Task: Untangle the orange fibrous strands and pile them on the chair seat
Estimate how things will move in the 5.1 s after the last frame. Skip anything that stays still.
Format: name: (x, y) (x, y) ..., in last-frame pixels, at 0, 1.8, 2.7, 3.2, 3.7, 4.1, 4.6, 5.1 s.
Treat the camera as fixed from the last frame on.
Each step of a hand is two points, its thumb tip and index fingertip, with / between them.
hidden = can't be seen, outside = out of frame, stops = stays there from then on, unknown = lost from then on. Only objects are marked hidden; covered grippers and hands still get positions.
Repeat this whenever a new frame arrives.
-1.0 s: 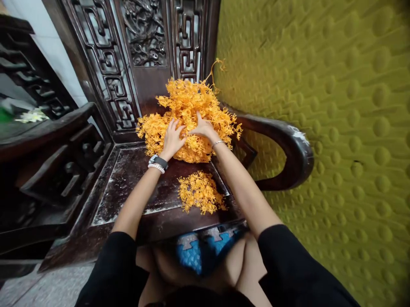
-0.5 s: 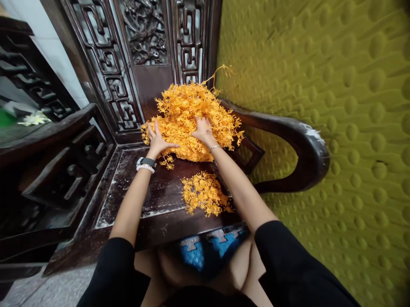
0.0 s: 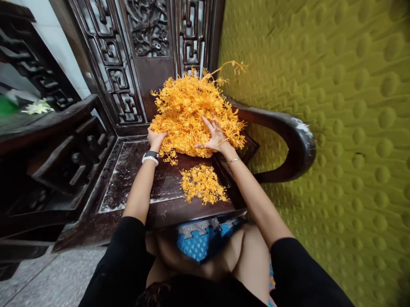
large heap of orange fibrous strands: (195, 115) (183, 112) stops
tangled bunch of orange fibrous strands: (168, 135) hidden (90, 215) (117, 232) (143, 276) outside outside outside
right hand: (195, 146)/(202, 117) (172, 160)/(169, 151) (170, 186)/(172, 162) (124, 200)/(125, 187) unknown

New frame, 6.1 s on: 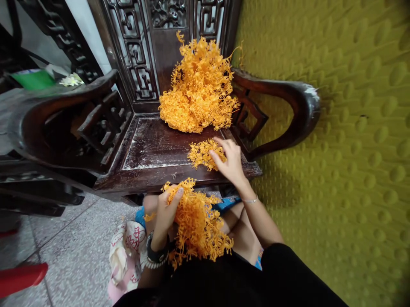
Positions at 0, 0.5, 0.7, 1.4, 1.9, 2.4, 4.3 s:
left hand: (181, 189)/(183, 192) (190, 204)/(190, 211) (191, 209)/(190, 220) (194, 193)/(191, 204) (196, 197)/(197, 210) (186, 188)/(187, 201) (174, 191)/(181, 186)
right hand: (211, 157)/(212, 142) (202, 180)/(205, 184) (205, 178)/(208, 183) (203, 184)/(204, 183) (283, 140)/(266, 139) (220, 147)/(220, 144) (221, 152)/(219, 152)

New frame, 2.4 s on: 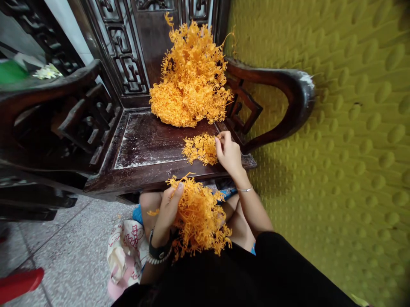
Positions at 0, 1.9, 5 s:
left hand: (182, 185)/(184, 198) (169, 189)/(177, 183) (177, 184)/(182, 185)
right hand: (216, 141)/(215, 138) (216, 145)/(214, 146) (195, 187)/(188, 179)

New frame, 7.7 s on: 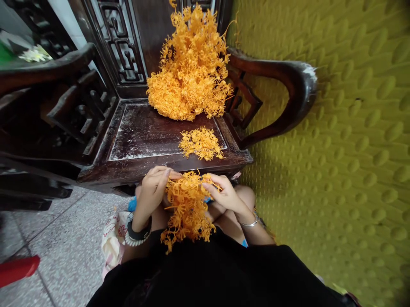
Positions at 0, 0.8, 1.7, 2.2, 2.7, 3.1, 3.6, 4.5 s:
tangled bunch of orange fibrous strands: (188, 206) (204, 206) (209, 199) (207, 200) (197, 206) (195, 206) (190, 202) (196, 201)
left hand: (167, 170)/(181, 177) (119, 151)/(134, 171) (194, 141)/(186, 134) (212, 181)/(209, 179) (194, 181)/(194, 178) (186, 185)/(186, 185) (178, 180)/(176, 177) (191, 187)/(193, 178)
right hand: (202, 183)/(203, 189) (241, 199)/(233, 204) (247, 184)/(239, 186) (228, 169)/(226, 177) (207, 176)/(204, 173) (246, 134)/(234, 134) (214, 140)/(209, 136) (194, 174)/(195, 176)

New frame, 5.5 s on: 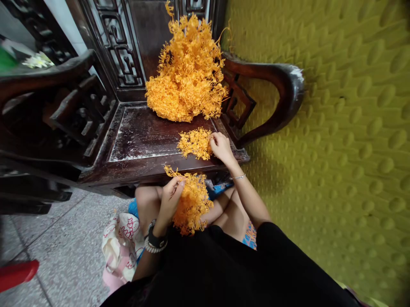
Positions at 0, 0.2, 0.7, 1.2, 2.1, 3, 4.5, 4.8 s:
tangled bunch of orange fibrous strands: (190, 202) (189, 201) (191, 205) (194, 203) (188, 192) (188, 190) (167, 193) (172, 195)
left hand: (184, 181)/(188, 184) (184, 179)/(186, 184) (186, 179)/(190, 183) (187, 179)/(190, 186) (170, 175)/(175, 182) (130, 196)/(143, 201) (111, 175)/(124, 184) (115, 176)/(128, 185)
right hand: (212, 138)/(208, 141) (212, 143)/(208, 140) (188, 173)/(187, 178) (196, 160)/(192, 166) (211, 157)/(202, 153) (239, 145)/(235, 153) (211, 143)/(208, 132) (184, 176)/(193, 182)

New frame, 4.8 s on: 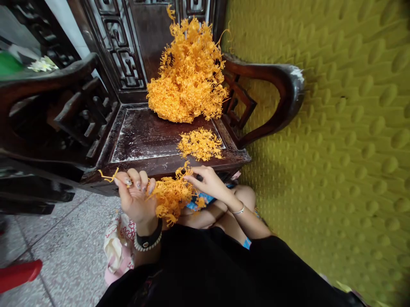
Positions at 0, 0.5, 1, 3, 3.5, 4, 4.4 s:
tangled bunch of orange fibrous strands: (173, 195) (194, 191) (198, 193) (174, 182) (165, 194) (178, 182) (189, 191)
left hand: (117, 176)/(129, 186) (146, 178)/(148, 188) (137, 186)/(141, 195) (83, 135)/(124, 158) (47, 131)/(91, 147) (147, 151)/(164, 149) (162, 160)/(170, 147)
right hand: (185, 177)/(194, 183) (239, 146)/(228, 151) (260, 136)/(245, 145) (184, 206)/(179, 200) unknown

